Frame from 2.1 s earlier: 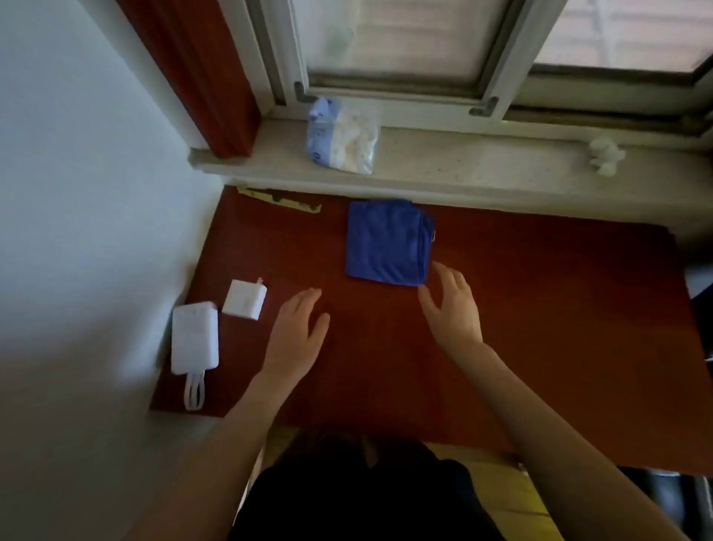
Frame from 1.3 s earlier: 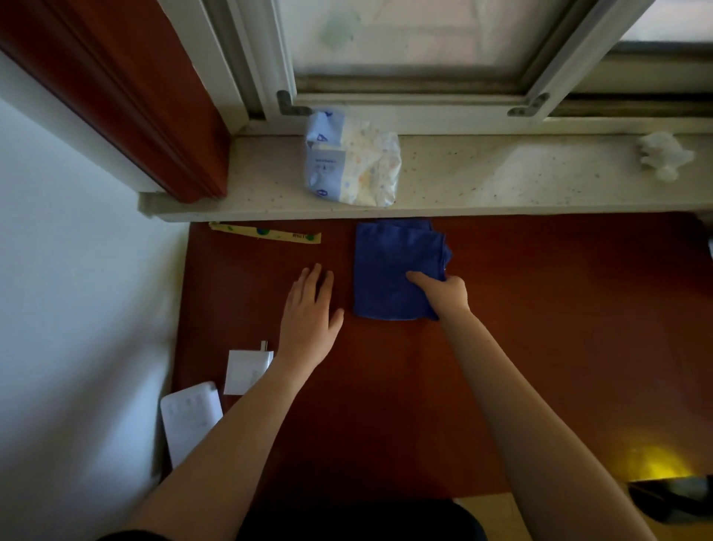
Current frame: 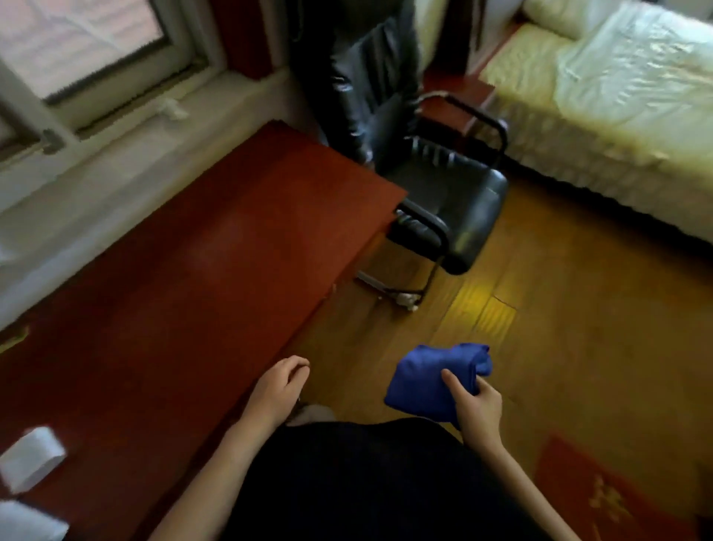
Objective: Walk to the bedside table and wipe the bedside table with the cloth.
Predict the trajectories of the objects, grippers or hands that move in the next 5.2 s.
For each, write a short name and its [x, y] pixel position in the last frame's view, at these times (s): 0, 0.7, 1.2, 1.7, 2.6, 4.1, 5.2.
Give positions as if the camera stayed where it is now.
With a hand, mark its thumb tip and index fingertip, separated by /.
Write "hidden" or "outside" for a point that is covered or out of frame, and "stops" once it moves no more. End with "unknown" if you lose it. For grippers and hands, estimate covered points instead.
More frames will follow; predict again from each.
blue cloth: [437, 382] [589, 344] outside outside [695, 38] [478, 79] [466, 76]
left hand: [307, 363]/[311, 361] [470, 275]/[472, 282] [598, 194]/[595, 201] [611, 170]/[617, 175] [617, 53]/[615, 62] [465, 115]/[453, 113] [456, 112]/[443, 111]
right hand: [445, 373]/[446, 379] [598, 347]/[597, 353] outside outside [686, 48]/[692, 47] [483, 78]/[482, 68] [460, 89]/[451, 82]

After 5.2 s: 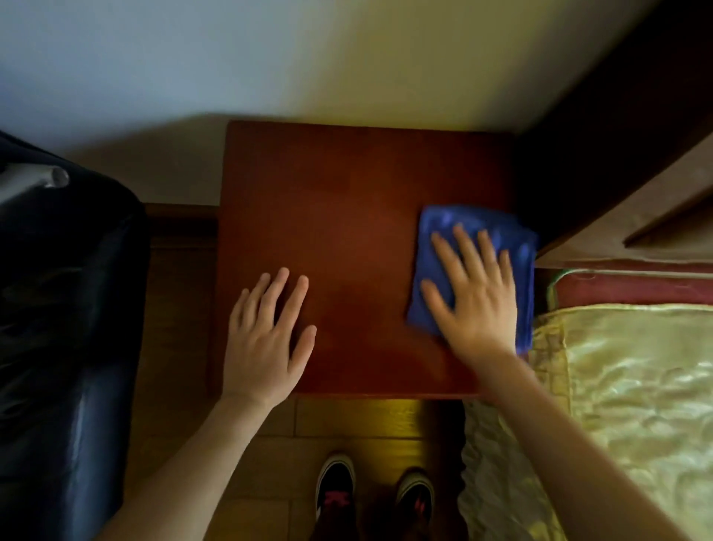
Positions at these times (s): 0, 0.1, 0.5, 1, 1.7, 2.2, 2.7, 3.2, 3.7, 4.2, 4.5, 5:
blue cloth: [472, 276] [468, 342] [417, 222] [411, 337] [269, 171] [403, 270] [386, 342] [285, 226] [284, 326] [301, 187] [324, 275] [333, 334]
left hand: [311, 323]/[299, 279] [310, 325]/[299, 280] [309, 324]/[300, 280] [309, 324]/[299, 279] [310, 324]/[301, 278] [309, 323]/[300, 279] [191, 307]/[185, 279] [210, 321]/[215, 301] [212, 326]/[215, 304] [210, 324]/[216, 302] [204, 321]/[213, 301] [208, 333]/[208, 310]
right hand: [428, 282]/[441, 239] [416, 360]/[427, 309] [365, 229]/[376, 185] [358, 360]/[362, 308] [226, 201]/[216, 163] [357, 285]/[360, 238] [336, 366]/[336, 311] [235, 247]/[234, 202] [237, 357]/[229, 308] [252, 204]/[255, 163] [272, 289]/[274, 243] [329, 339]/[358, 290]

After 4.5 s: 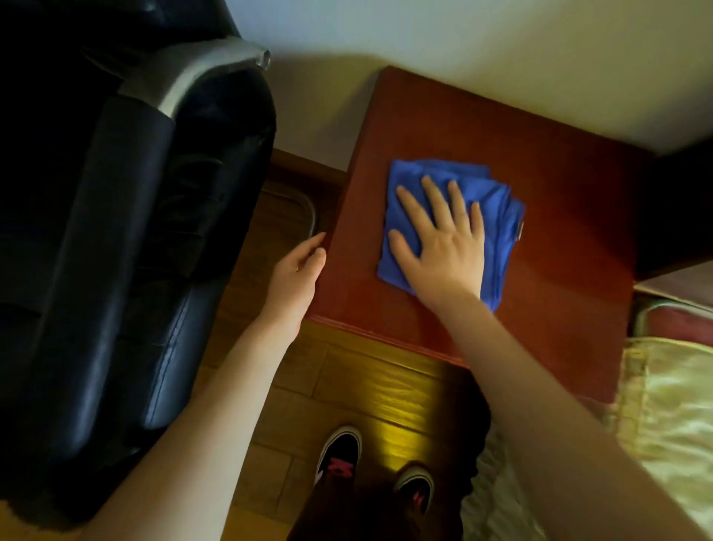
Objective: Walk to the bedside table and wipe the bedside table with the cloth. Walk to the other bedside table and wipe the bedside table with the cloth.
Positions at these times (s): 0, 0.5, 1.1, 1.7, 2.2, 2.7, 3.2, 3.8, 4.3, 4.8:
blue cloth: [450, 232] [451, 289] [452, 287] hidden hidden hidden hidden hidden hidden hidden
left hand: [322, 244]/[328, 230] [326, 255]/[323, 236] [329, 262]/[322, 246] unknown
right hand: [397, 232]/[408, 190] [450, 291]/[486, 254] [463, 289]/[479, 303] unknown

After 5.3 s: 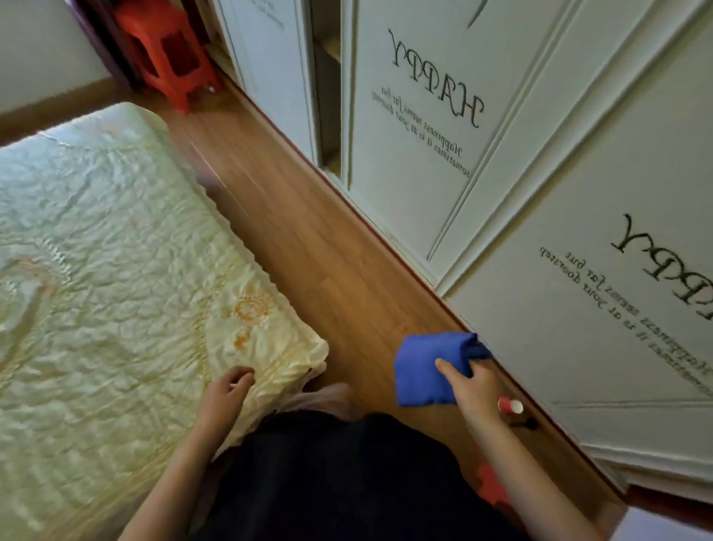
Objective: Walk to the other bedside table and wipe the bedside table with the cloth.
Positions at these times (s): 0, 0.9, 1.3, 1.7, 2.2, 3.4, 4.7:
blue cloth: [438, 368] [392, 141] [312, 84] [264, 49] [232, 3] outside outside
left hand: [252, 376]/[260, 376] [273, 160]/[278, 165] [236, 142]/[241, 143] [188, 112]/[195, 110] [128, 15]/[136, 19] outside outside
right hand: [439, 360]/[445, 359] [390, 129]/[400, 135] [311, 75]/[315, 81] [262, 40]/[267, 45] outside outside outside

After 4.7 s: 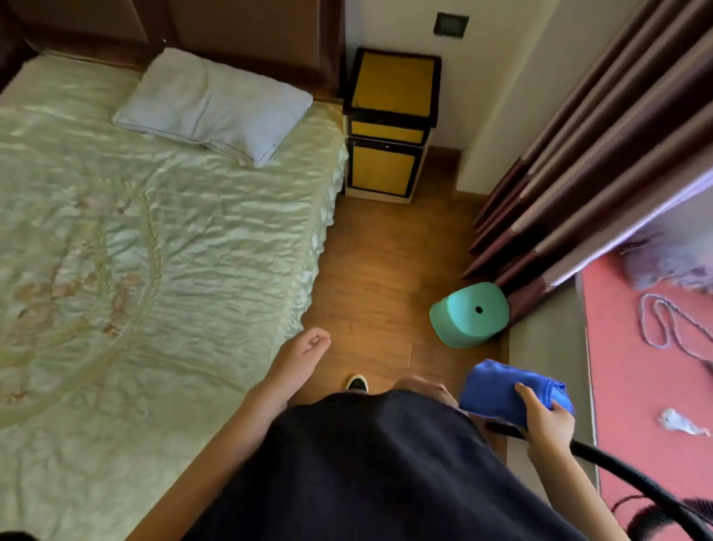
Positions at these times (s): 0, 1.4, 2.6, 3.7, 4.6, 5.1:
blue cloth: [513, 394] [429, 68] [415, 88] [398, 61] [377, 64] [370, 95]
left hand: [330, 338]/[337, 341] [333, 47]/[334, 61] [352, 93]/[350, 95] [352, 93]/[349, 95] [348, 93]/[348, 96] [341, 93]/[350, 95]
right hand: [519, 388]/[521, 395] [430, 57]/[437, 68] [396, 88]/[402, 80] [379, 61]/[381, 54] [360, 67]/[359, 59] [352, 101]/[351, 90]

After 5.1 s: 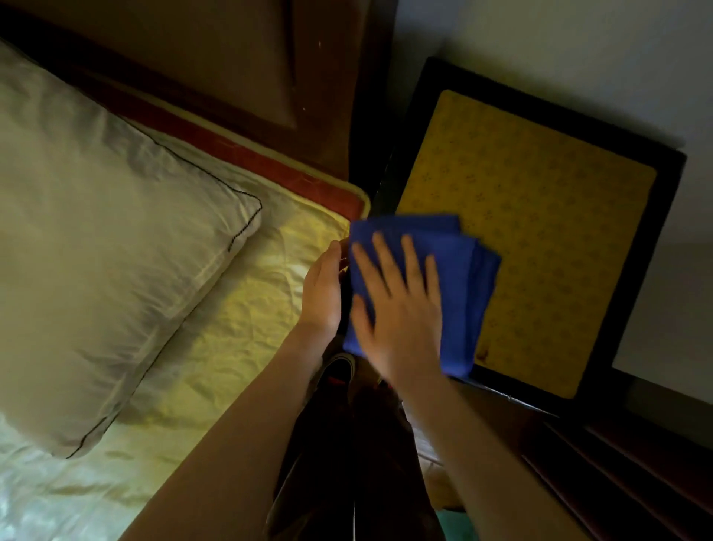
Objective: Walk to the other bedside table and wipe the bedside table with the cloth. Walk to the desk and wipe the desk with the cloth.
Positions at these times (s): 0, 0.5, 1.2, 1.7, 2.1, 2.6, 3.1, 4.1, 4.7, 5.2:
blue cloth: [420, 293] [508, 141] [531, 254] [528, 288] [592, 232] [621, 279] [499, 301] [529, 330] [544, 337] hidden
left hand: [337, 246]/[363, 244] [370, 253]/[368, 239] [368, 253]/[369, 243] [368, 252]/[370, 244] [366, 254]/[369, 245] [368, 253]/[372, 248] [368, 252]/[369, 245] [369, 259]/[366, 243] [367, 282]/[359, 270] unknown
right hand: [359, 299]/[366, 251] [455, 130]/[474, 91] [469, 242]/[490, 201] [464, 278]/[487, 235] [530, 217]/[558, 177] [567, 262]/[596, 224] [438, 282]/[463, 240] [529, 367]/[588, 367] [546, 367]/[550, 363] unknown

